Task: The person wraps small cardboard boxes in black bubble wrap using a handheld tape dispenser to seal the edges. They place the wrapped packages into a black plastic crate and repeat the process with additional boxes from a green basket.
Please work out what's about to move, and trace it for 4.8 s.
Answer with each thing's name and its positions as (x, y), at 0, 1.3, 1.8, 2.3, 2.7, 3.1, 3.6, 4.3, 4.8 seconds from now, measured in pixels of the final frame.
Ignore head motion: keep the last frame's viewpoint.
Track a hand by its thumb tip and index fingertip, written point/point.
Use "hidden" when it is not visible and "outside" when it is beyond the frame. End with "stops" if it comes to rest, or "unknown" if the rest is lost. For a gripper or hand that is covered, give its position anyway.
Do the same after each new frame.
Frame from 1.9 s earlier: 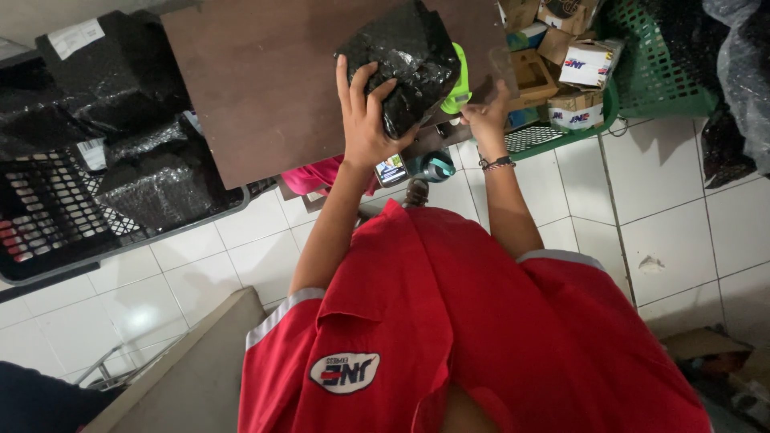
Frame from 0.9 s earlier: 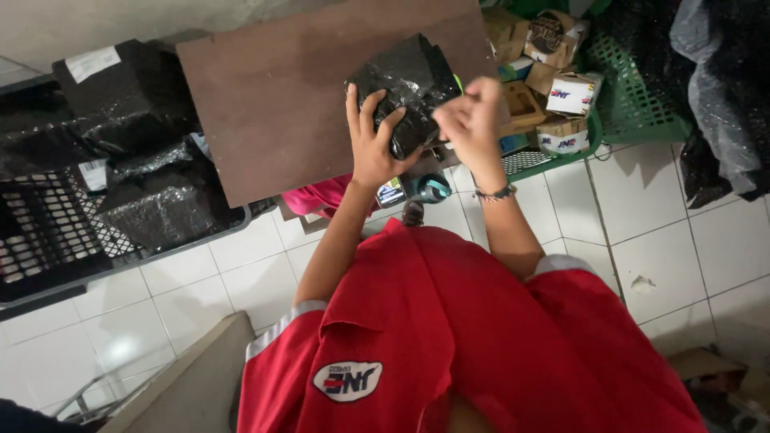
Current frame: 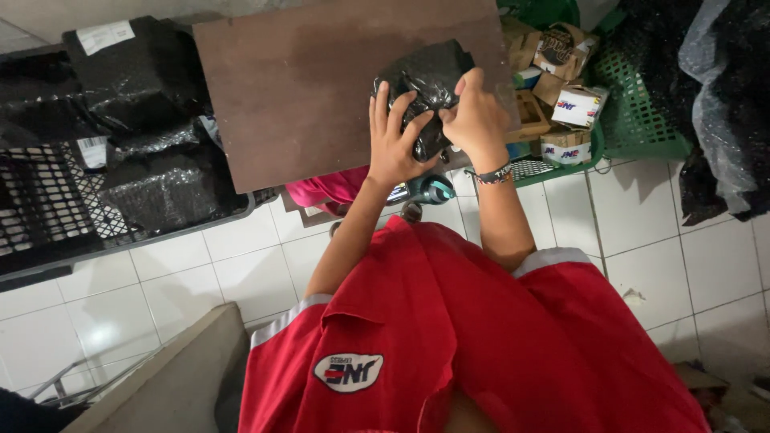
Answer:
black bubble-wrapped package: (423, 94) (359, 110) (356, 102) (350, 105) (271, 183) (177, 252) (101, 246) outside outside
left hand: (437, 149)/(430, 113) (333, 141)/(330, 136) (309, 125)/(277, 129) (318, 113)/(292, 114) (271, 203)/(226, 212) (204, 275)/(167, 288) (148, 273)/(104, 286) outside outside
right hand: (445, 110)/(462, 88) (411, 123)/(403, 71) (410, 113)/(430, 80) (391, 123)/(406, 86) (334, 186)/(332, 131) (266, 240)/(256, 186) (200, 233)/(182, 185) (38, 197)/(25, 146) outside/(11, 154)

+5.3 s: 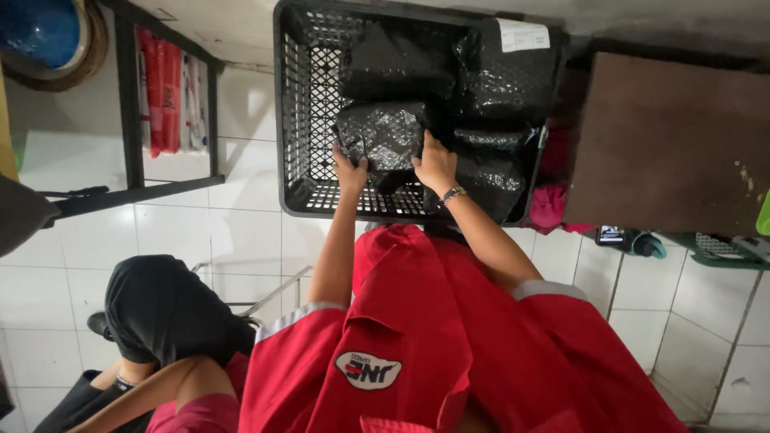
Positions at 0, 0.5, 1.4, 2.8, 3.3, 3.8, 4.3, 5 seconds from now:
black bubble-wrapped package: (381, 136) (381, 140) (330, 115) stops
left hand: (365, 158)/(333, 139) (366, 160)/(343, 138) (543, 288)/(552, 273) outside outside outside outside outside
right hand: (414, 160)/(427, 131) (414, 164)/(429, 136) (559, 302)/(562, 287) outside outside outside outside outside

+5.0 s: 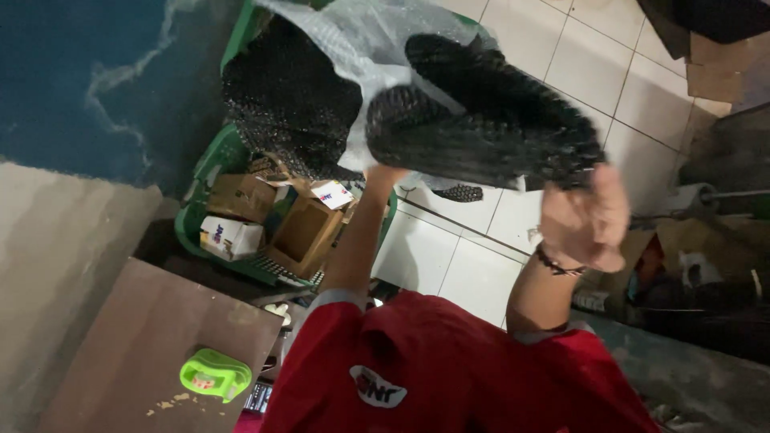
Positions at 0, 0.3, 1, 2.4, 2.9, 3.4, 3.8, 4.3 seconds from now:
black bubble wrap sheet: (487, 126) (606, 119) (401, 261) (349, 332) outside outside outside (212, 403)
clear bubble wrap sheet with white label: (373, 60) (384, 88) (372, 90) stops
left hand: (413, 160)/(395, 149) (410, 152)/(391, 130) (385, 184)/(407, 183) outside/(290, 403) outside outside outside outside
right hand: (602, 254)/(602, 166) (730, 296)/(768, 202) (580, 326)/(525, 311) (422, 259)/(427, 222) (220, 418)/(205, 394) outside/(124, 409) (157, 371)/(125, 358) (175, 330)/(155, 318)

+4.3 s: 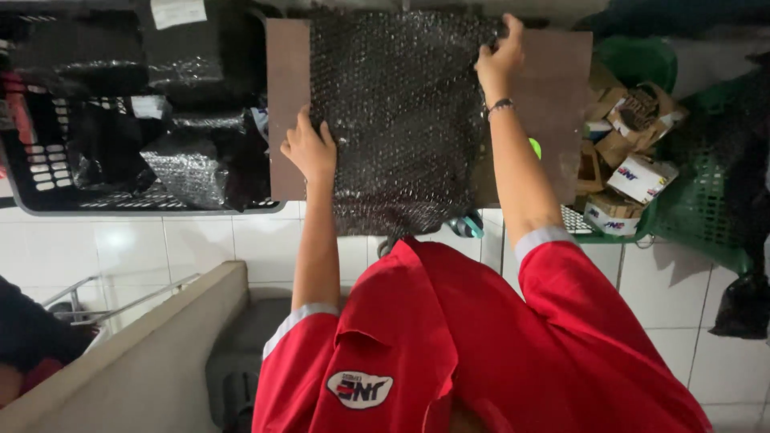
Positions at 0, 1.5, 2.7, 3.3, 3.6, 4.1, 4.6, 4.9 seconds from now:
black bubble wrap sheet: (399, 120) (490, 191) stops
brown cardboard box with black print: (645, 115) (645, 115) (645, 115) (645, 115) (645, 115) (645, 115) (671, 141) (669, 140)
white and yellow JNE box: (640, 179) (640, 179) (640, 179) (680, 226) (682, 223) (672, 219) (668, 246) (668, 246)
small brown box with JNE tape: (612, 214) (612, 214) (657, 256) (656, 260) (641, 260) (632, 250) stops
left hand: (324, 125)/(305, 107) (485, 245)/(483, 218) (625, 277)/(624, 261) (619, 271)/(614, 254) (630, 264)/(623, 249) (635, 228)/(633, 224) (632, 159)/(618, 155) (621, 159)/(605, 156)
right hand: (487, 50)/(504, 21) (484, 242)/(494, 220) (666, 261)/(666, 251) (671, 245)/(685, 237) (666, 240)/(678, 236) (663, 230)/(683, 229) (643, 162)/(668, 146) (649, 161)/(664, 152)

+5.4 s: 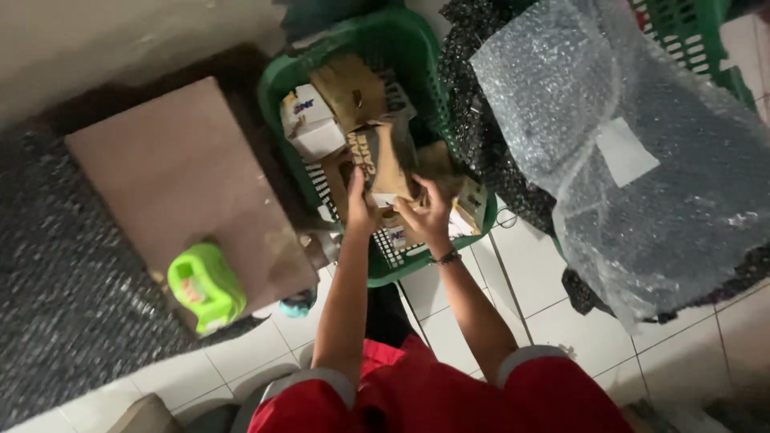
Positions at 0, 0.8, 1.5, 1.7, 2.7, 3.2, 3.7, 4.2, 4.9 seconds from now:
brown cardboard box with black print: (383, 162) (356, 266) (372, 246) (366, 253) (353, 257) stops
white and yellow JNE box: (467, 207) (467, 207) (467, 207) (448, 227) (363, 192) (334, 189) (342, 203) (400, 271) (156, 386)
left hand: (359, 168)/(372, 156) (339, 308)/(320, 276) (372, 256)/(349, 241) (362, 256)/(331, 243) (354, 196)/(323, 186) (309, 201)/(300, 200) (328, 220)/(298, 207) (400, 318)/(346, 257) (118, 417)/(120, 354)
right hand: (398, 198)/(415, 176) (377, 296)/(377, 277) (422, 256)/(424, 249) (450, 240)/(477, 245) (397, 224)/(413, 200) (394, 221)/(421, 202) (388, 239)/(407, 224) (429, 271)/(417, 247) (215, 373)/(211, 321)

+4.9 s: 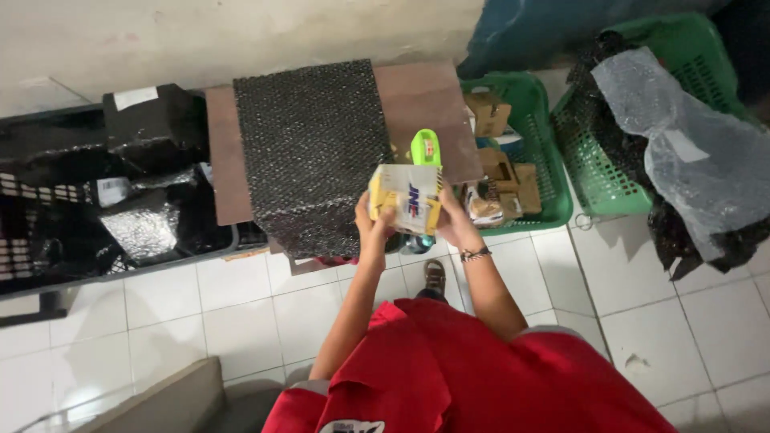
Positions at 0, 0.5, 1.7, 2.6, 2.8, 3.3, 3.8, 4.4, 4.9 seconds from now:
black bubble wrap sheet: (313, 156) (313, 156) (298, 155) (288, 180) (299, 191) (299, 184) (310, 181) (293, 147) (310, 146)
white and yellow JNE box: (405, 198) (324, 164) (293, 134) (291, 147) (296, 154) (300, 168) hidden hidden hidden
left hand: (389, 208)/(370, 191) (302, 188)/(296, 178) (288, 153)/(258, 144) (293, 163)/(286, 141) (300, 170)/(291, 148) (318, 187)/(304, 165) (336, 215)/(317, 191) (309, 181)/(294, 162) (339, 226)/(345, 193)
right hand: (442, 192)/(427, 176) (351, 189)/(360, 156) (318, 85)/(317, 67) (296, 125)/(296, 119) (299, 129)/(292, 104) (290, 144)/(291, 138) (318, 179)/(294, 147) (297, 145)/(262, 116) (323, 158)/(317, 154)

